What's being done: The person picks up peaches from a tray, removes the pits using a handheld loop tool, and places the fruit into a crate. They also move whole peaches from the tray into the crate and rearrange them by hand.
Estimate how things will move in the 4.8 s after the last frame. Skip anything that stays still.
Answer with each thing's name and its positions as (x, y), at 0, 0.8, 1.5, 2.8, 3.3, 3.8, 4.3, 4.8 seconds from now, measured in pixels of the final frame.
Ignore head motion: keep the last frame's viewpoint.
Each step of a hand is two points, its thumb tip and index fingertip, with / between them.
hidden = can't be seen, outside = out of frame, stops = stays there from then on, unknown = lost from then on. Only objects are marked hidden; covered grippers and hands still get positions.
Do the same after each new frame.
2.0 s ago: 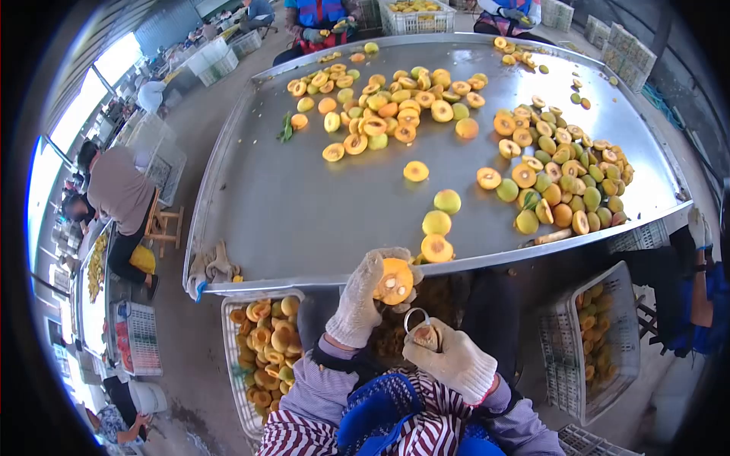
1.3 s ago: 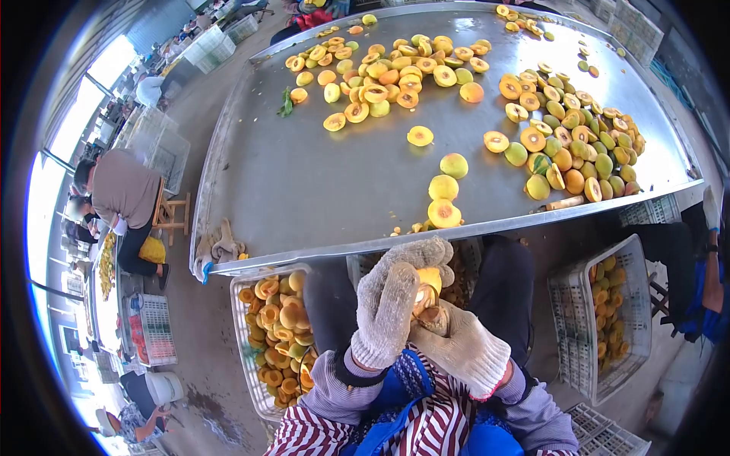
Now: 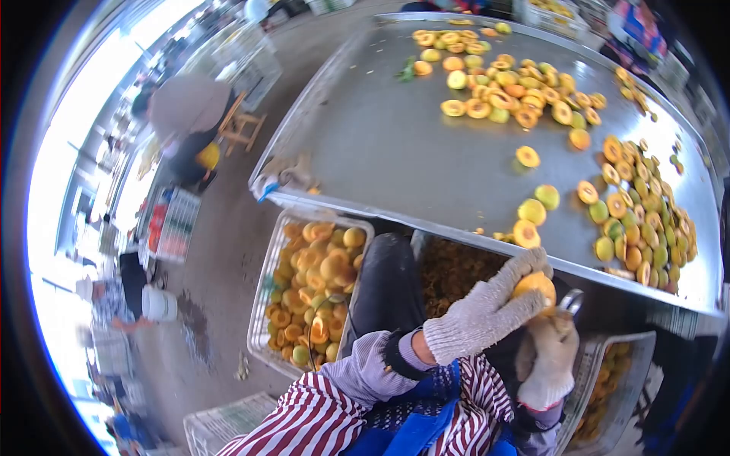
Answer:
metal loop pitting tool: (565, 310) (469, 318) (481, 334) (504, 368) (518, 321) (564, 296) (564, 297) (526, 300)
yellow-orange peach half: (534, 293) (461, 296) (495, 321) (537, 357) hidden hidden hidden hidden
yellow-green peach half: (547, 197) (547, 197) (547, 197) (547, 197) (547, 197) (552, 202) (495, 175) (522, 255)
left hand: (535, 301)/(534, 258) (436, 265)/(475, 259) (487, 286)/(511, 282) (547, 340)/(552, 335) (396, 234)/(387, 214) (556, 214)/(564, 196) (506, 184)/(504, 169) (541, 269)/(542, 239)
right hand: (539, 313)/(534, 322) (444, 334)/(464, 326) (455, 351)/(461, 347) (495, 401)/(478, 408) (502, 332)/(511, 343) (549, 301)/(553, 317) (549, 304)/(552, 316) (513, 316)/(520, 309)

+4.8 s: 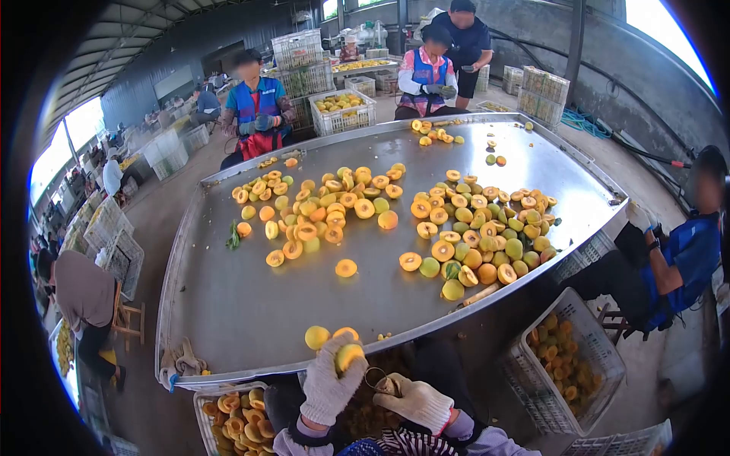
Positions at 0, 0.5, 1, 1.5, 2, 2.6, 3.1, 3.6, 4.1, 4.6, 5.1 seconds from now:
metal loop pitting tool: (381, 382) (375, 397) (370, 399) (383, 407) (407, 379) (398, 385) (378, 404) (384, 412) (393, 413) (399, 435) (391, 422)
yellow-green peach half: (349, 358) (345, 378) (350, 388) (365, 388) (366, 388) (368, 396) (353, 392) (370, 391) (339, 394) (314, 396) (294, 396)
left hand: (363, 361)/(352, 341) (310, 360)/(348, 347) (331, 380)/(348, 358) (364, 399)/(360, 365) (364, 389)/(359, 359) (379, 394)/(361, 377) (326, 382)/(344, 359) (365, 391)/(372, 369) (388, 383)/(389, 373) (392, 406)/(401, 393) (281, 379)/(293, 376)
right hand: (375, 398)/(384, 389) (367, 414)/(375, 407) (356, 417)/(366, 404) (363, 422)/(369, 430) (385, 400)/(387, 401) (373, 404)/(381, 391) (362, 422)/(370, 411) (364, 426)/(366, 429) (374, 431)/(384, 438) (399, 446)/(379, 446) (395, 453)/(401, 455)

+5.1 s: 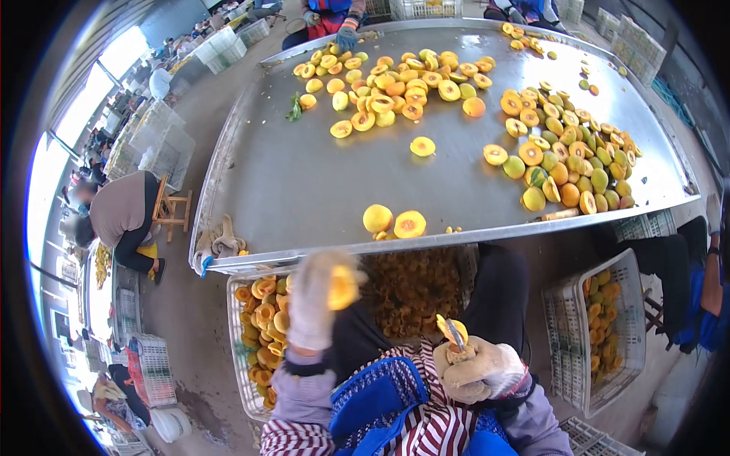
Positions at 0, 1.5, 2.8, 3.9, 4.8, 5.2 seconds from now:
metal loop pitting tool: (456, 341) (420, 310) (441, 320) (443, 365) (369, 355) (351, 271)
yellow peach half: (378, 218) (392, 264) (492, 315) (433, 341) (273, 327) hidden
peach pit with flesh: hidden hidden hidden hidden (347, 348) (349, 255)
heap of pitted peach halves: (262, 331) (262, 331) (262, 331) (262, 331) (262, 331) (258, 348)
left hand: (330, 262)/(345, 259) (366, 240)/(398, 228) (437, 304)/(451, 260) (447, 364)/(469, 314) (266, 304)/(277, 297) (276, 346)/(265, 336)
right hand: (450, 385)/(454, 388) (407, 332)/(415, 317) (437, 346)/(428, 339) (433, 383)/(414, 387) (371, 383)/(383, 383) (346, 285)/(359, 299)

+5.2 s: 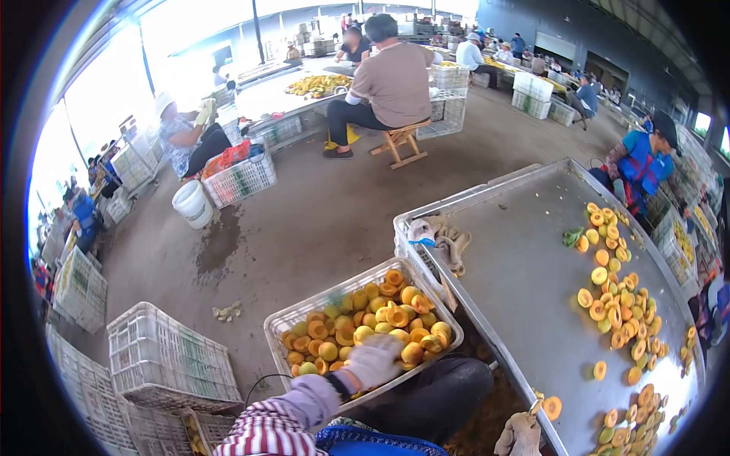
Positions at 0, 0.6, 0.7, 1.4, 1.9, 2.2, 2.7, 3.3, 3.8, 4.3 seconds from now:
metal loop pitting tool: (534, 410) (552, 386) (553, 386) (548, 388) (547, 385) (547, 384) (547, 383) (547, 385) (545, 383) (494, 421)
peach pit with flesh: (538, 398) (562, 326) stops
heap of pitted peach halves: (363, 327) (364, 328) (366, 329) (368, 337) (374, 327) (375, 328) (378, 323) (375, 333) (375, 327) (427, 352)
left hand: (400, 364)/(401, 346) (413, 338)/(419, 323) (413, 334)/(418, 316) (350, 363)/(346, 349) (416, 292)/(417, 279) (427, 337)/(436, 322) (427, 347)/(434, 330) (359, 338)/(351, 320) (405, 350)/(408, 332) (502, 417)/(526, 402)
right hand: (518, 412)/(514, 427) (541, 387)/(537, 398) (543, 387)/(538, 398) (537, 389)/(532, 401) (535, 391)/(531, 400) (535, 389)/(531, 400) (532, 391)/(529, 397) (533, 389)/(530, 399) (533, 386)/(529, 397) (484, 425)/(487, 425)

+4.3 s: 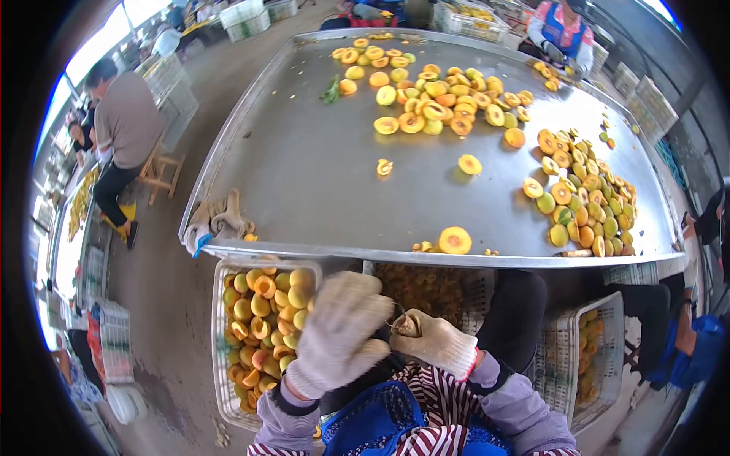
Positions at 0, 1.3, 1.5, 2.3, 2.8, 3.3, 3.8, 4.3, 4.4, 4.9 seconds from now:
metal loop pitting tool: (401, 321) (532, 324) (529, 324) (528, 343) (536, 362) (523, 340) (568, 260) (583, 193) (576, 193) (572, 154)
yellow-orange peach half: (455, 241) (523, 279) (529, 298) (540, 318) (561, 339) (465, 296) hidden hidden hidden hidden
bunch of unpitted peach halves: (565, 225) (565, 225) (565, 225) (565, 225) (565, 225) (565, 225) (565, 225) (571, 220) (564, 224) (455, 217)
left hand: (380, 335)/(385, 301) (532, 268)/(532, 252) (531, 270)/(534, 259) (552, 297)/(549, 290) (591, 342)/(563, 316) (474, 274)/(475, 260) (459, 257)/(459, 236) (462, 234)/(456, 227) stops
right hand: (394, 338)/(403, 328) (525, 345)/(518, 337) (520, 341)/(522, 336) (519, 355)/(513, 371) (543, 372)/(534, 398) (527, 362)/(517, 372) (562, 270)/(549, 280) (582, 195)/(579, 199) (571, 198)/(569, 200) (565, 155)/(559, 160)

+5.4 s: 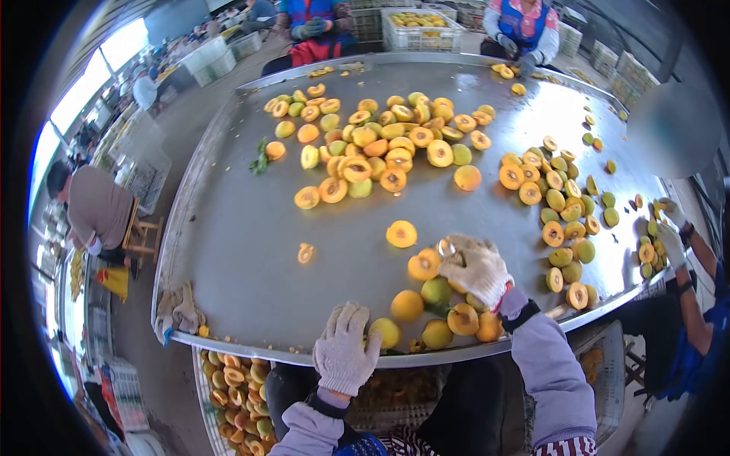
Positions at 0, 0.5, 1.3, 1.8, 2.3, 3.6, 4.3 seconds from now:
metal loop pitting tool: (448, 251) (366, 244) hidden hidden hidden hidden outside
yellow peach half with pit: hidden hidden hidden hidden (275, 359) (273, 395) outside
left hand: (374, 334)/(365, 312) (365, 336)/(344, 307) (352, 316)/(347, 296) (344, 307)/(340, 296) (262, 363)/(274, 341) (264, 397)/(274, 378) outside/(269, 450)
right hand: (443, 269)/(446, 250) (360, 256)/(359, 251) (328, 319)/(327, 318) (315, 344)/(314, 340) (249, 388)/(251, 379) (286, 440)/(286, 430) outside

